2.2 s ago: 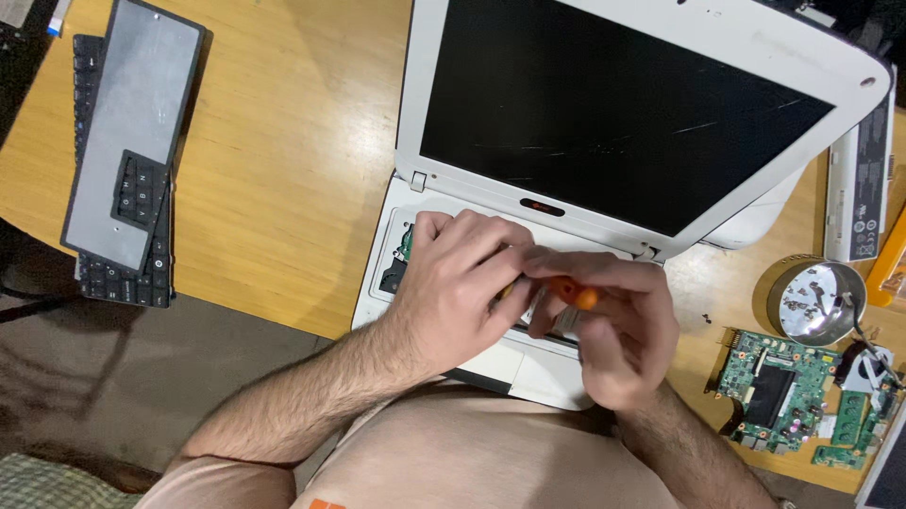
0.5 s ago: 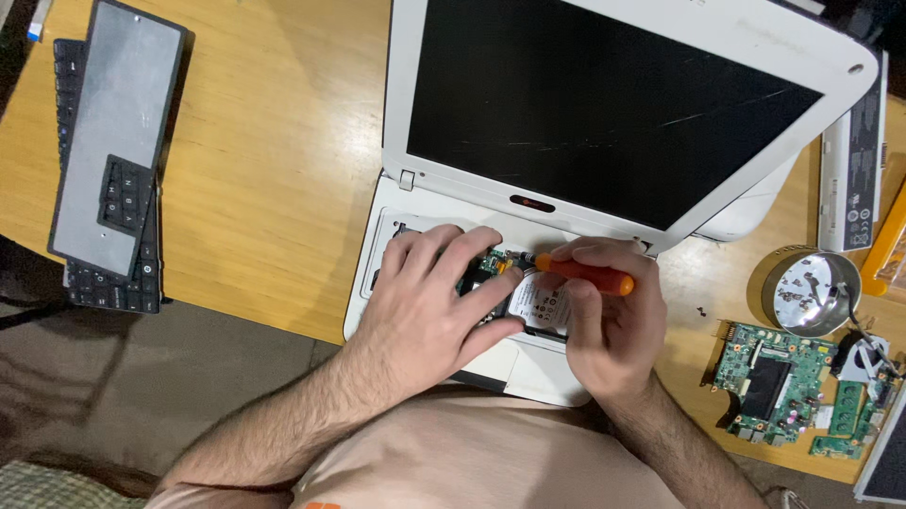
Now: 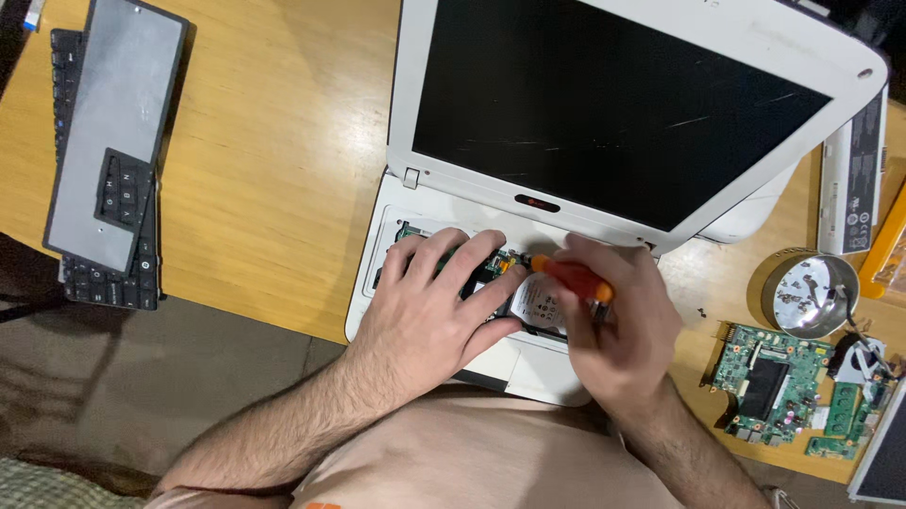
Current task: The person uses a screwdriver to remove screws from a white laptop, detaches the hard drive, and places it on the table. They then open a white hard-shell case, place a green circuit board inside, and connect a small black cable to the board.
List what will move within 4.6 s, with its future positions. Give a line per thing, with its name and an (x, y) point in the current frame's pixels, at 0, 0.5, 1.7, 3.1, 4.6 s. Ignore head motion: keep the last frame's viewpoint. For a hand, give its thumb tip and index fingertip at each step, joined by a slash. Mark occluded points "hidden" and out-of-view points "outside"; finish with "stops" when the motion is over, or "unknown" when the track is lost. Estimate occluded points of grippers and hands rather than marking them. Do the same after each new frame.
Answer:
orange-handled screwdriver: (566, 274) (551, 270) (528, 271) (572, 261) (616, 329)
left hand: (522, 320)/(515, 268) (516, 317)/(512, 270) (509, 274)/(534, 211) (523, 327)/(513, 277) (514, 335)/(505, 293)
right hand: (557, 280)/(580, 242) (553, 277)/(547, 261) (549, 285)/(538, 274) (557, 253)/(561, 237) (606, 324)/(615, 323)

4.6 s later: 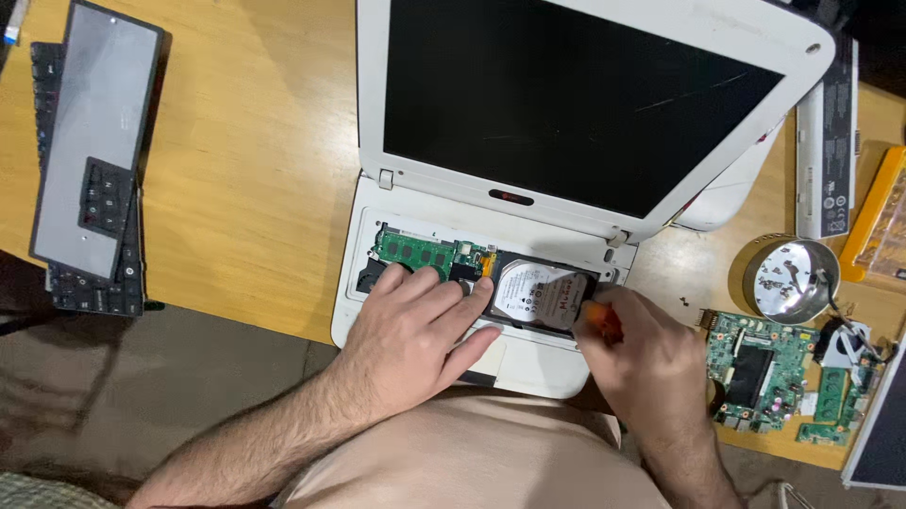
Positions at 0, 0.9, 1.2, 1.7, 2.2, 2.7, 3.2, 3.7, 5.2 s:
orange-handled screwdriver: (602, 320) (609, 327) (614, 327) (608, 328) (615, 331) (636, 339) (657, 324) (664, 369) (647, 442)
hard drive in caddy: (538, 294) (538, 294) (537, 299) (537, 301) (535, 300) (538, 303) (548, 309) (549, 353) (555, 403)
left hand: (497, 327)/(487, 286) (509, 376)/(500, 272) (479, 362)/(502, 277) (470, 370)/(499, 282) (495, 394)/(522, 345) (437, 266)/(441, 249) (440, 284)/(446, 280) (507, 369)/(502, 334) (559, 401)/(560, 385)
right hand: (592, 315)/(601, 313) (588, 319)/(593, 328) (594, 320)/(591, 327) (589, 319)/(590, 327) (596, 321)/(597, 336) (611, 326)/(608, 335) (595, 325)/(619, 327) (604, 362)/(628, 363) (594, 443)/(610, 408)

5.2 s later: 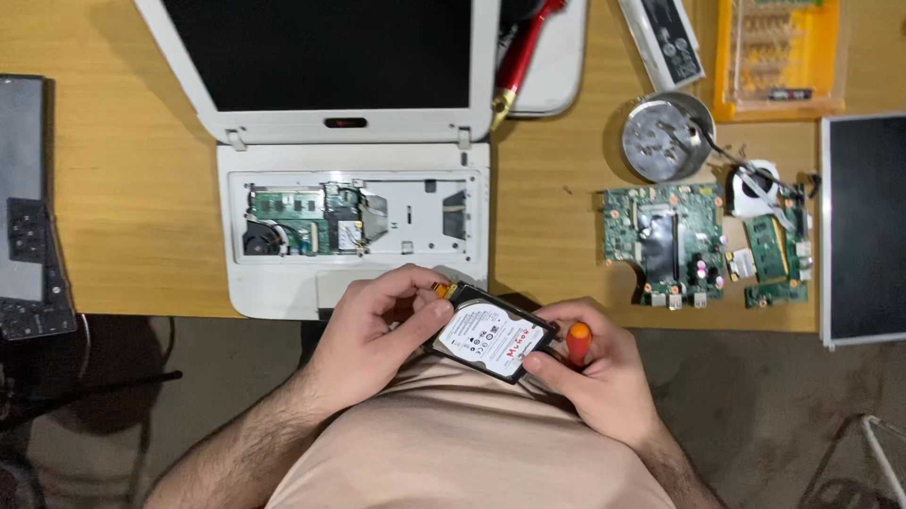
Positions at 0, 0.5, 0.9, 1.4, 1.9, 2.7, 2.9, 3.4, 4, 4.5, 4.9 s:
orange-handled screwdriver: (578, 344) (576, 342) (609, 334) (608, 333) (628, 318) (631, 279) (638, 288) (636, 292) (614, 277) (578, 258) (567, 293)
hard drive in caddy: (490, 335) (518, 323) (542, 324) (542, 340) (552, 357) (540, 330) (538, 329) (536, 332) (527, 333) (481, 319) (461, 308)
left hand: (447, 307)/(453, 295) (486, 330)/(489, 269) (491, 328)/(483, 285) (506, 357)/(519, 319) (508, 373)/(532, 364) (467, 379)/(498, 324) (470, 372)/(489, 331) (476, 368)/(488, 335) (467, 399)/(485, 346) (463, 333)/(485, 307) (427, 337)/(424, 260)
right hand: (526, 358)/(536, 321) (530, 367)/(542, 311) (573, 335)/(580, 293) (562, 333)/(579, 310) (579, 301)/(582, 319) (579, 267)/(588, 309) (590, 269)/(592, 311) (591, 274)/(588, 311) (568, 268)/(567, 298) (526, 278)/(526, 232) (518, 312)/(519, 247)

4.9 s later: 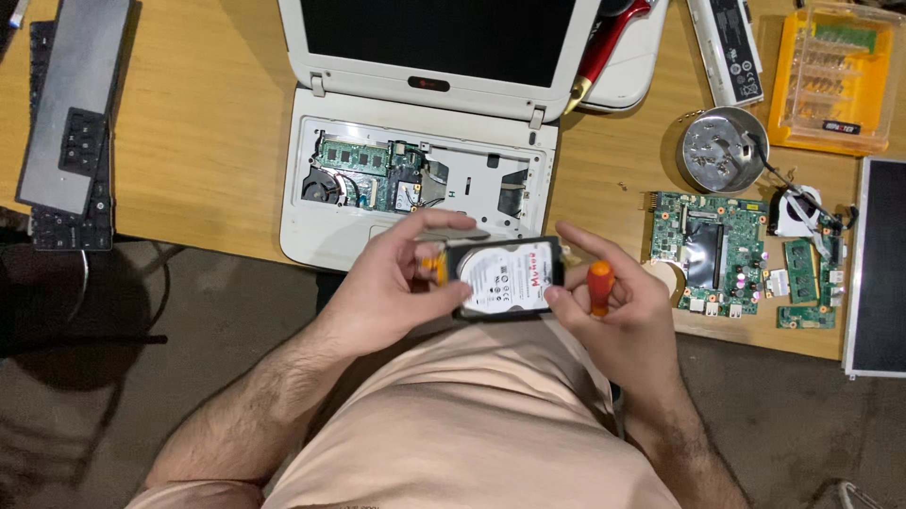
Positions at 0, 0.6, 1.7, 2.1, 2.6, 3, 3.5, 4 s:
orange-handled screwdriver: (599, 286) (581, 276) (574, 182) stops
hard drive in caddy: (503, 277) (479, 272) (482, 293) (485, 295) (484, 294) (577, 260) (600, 264) (592, 253)
white laptop with dark stickered lid: (428, 107) (428, 107) (428, 107) (428, 107) (428, 107) (428, 107) (419, 98) (400, 115)
left hand: (470, 296)/(477, 222) (469, 244)/(466, 218) (485, 271)/(526, 261) (458, 255)/(495, 257) (482, 282)/(490, 250) (264, 111)/(267, 107) (295, 101)/(295, 51) (278, 122)/(266, 92)
right hand: (554, 293)/(565, 229) (543, 298)/(554, 238) (517, 321)/(523, 308) (504, 327)/(500, 320) (502, 328)/(497, 324) (584, 295)/(581, 297) (603, 301)/(600, 308) (595, 290)/(588, 287)

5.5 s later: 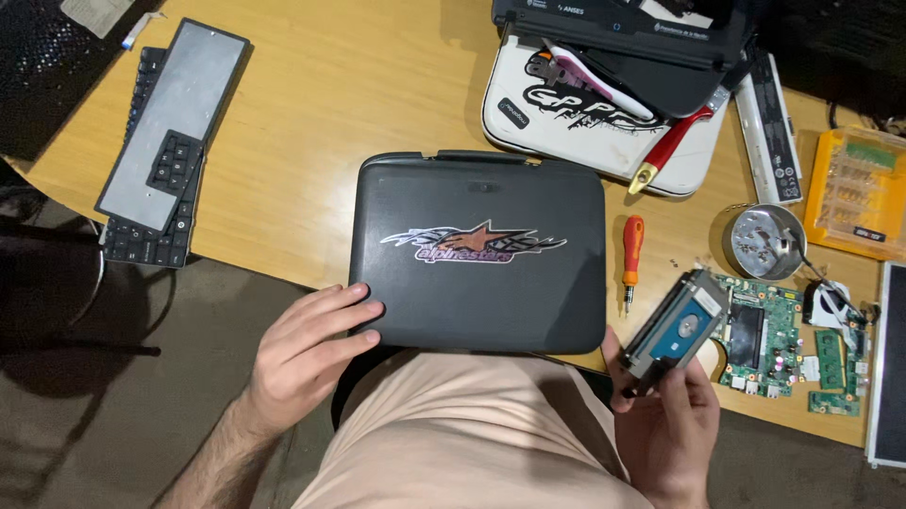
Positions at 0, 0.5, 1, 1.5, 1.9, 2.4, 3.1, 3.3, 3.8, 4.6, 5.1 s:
hard drive in caddy: (677, 329) (643, 300) (566, 303) (498, 311) (537, 282) (525, 250) (511, 260) (505, 260) (561, 274) (553, 279) (553, 285)
white laptop with dark stickered lid: (477, 254) (474, 251) (430, 265) (410, 249) (350, 206) (307, 32) outside outside stops
left hand: (360, 341)/(377, 338) (390, 310)/(429, 365) (345, 315)/(359, 291) (372, 304)/(375, 297) (309, 252)/(307, 263) (276, 68)/(274, 80) (312, 17)/(282, 15) (423, 142)/(404, 92) (549, 272)/(560, 253) (548, 308)/(564, 306) (546, 313)/(564, 312)
right hand: (677, 372)/(649, 364) (638, 338)/(624, 325) (574, 342)/(562, 320) (514, 345)/(498, 327) (545, 318)/(541, 313) (538, 282)/(532, 285) (529, 292)/(526, 291) (521, 294)/(520, 290) (557, 354)/(568, 304) (679, 285)/(681, 274) (671, 262)/(679, 265)

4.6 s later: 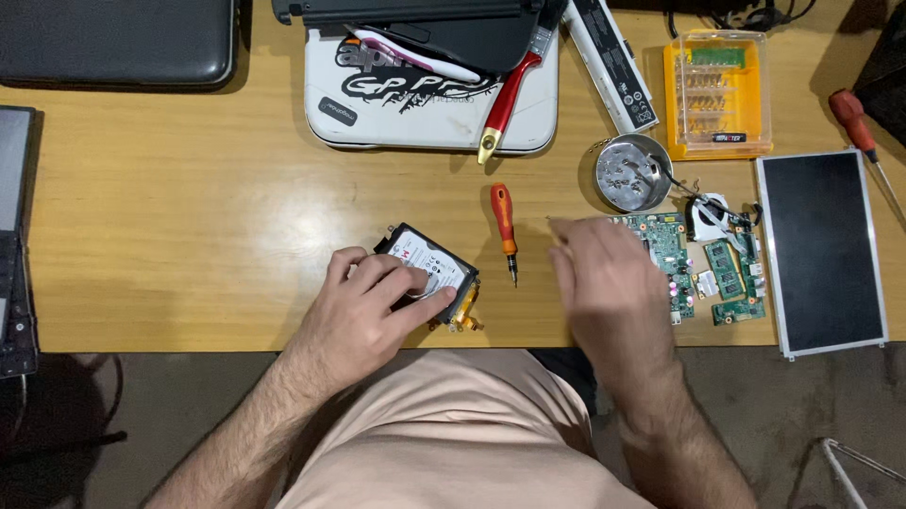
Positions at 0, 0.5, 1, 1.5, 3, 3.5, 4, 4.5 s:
hard drive in caddy: (426, 273) (428, 279) (430, 278) (429, 278) (428, 284) (395, 302) (197, 230) hidden
left hand: (429, 303)/(444, 297) (427, 308)/(445, 303) (426, 305)/(442, 302) (422, 304)/(443, 301) (425, 321)/(432, 322) (400, 334)/(388, 295) (229, 252)/(189, 222) (284, 101)/(255, 44)
right hand: (551, 244)/(550, 233) (550, 220)/(559, 221) (547, 210)/(563, 213) (609, 195)/(622, 197) (468, 322)/(477, 250) (430, 314)/(441, 254) (433, 332)/(430, 288) (489, 267)/(468, 213)

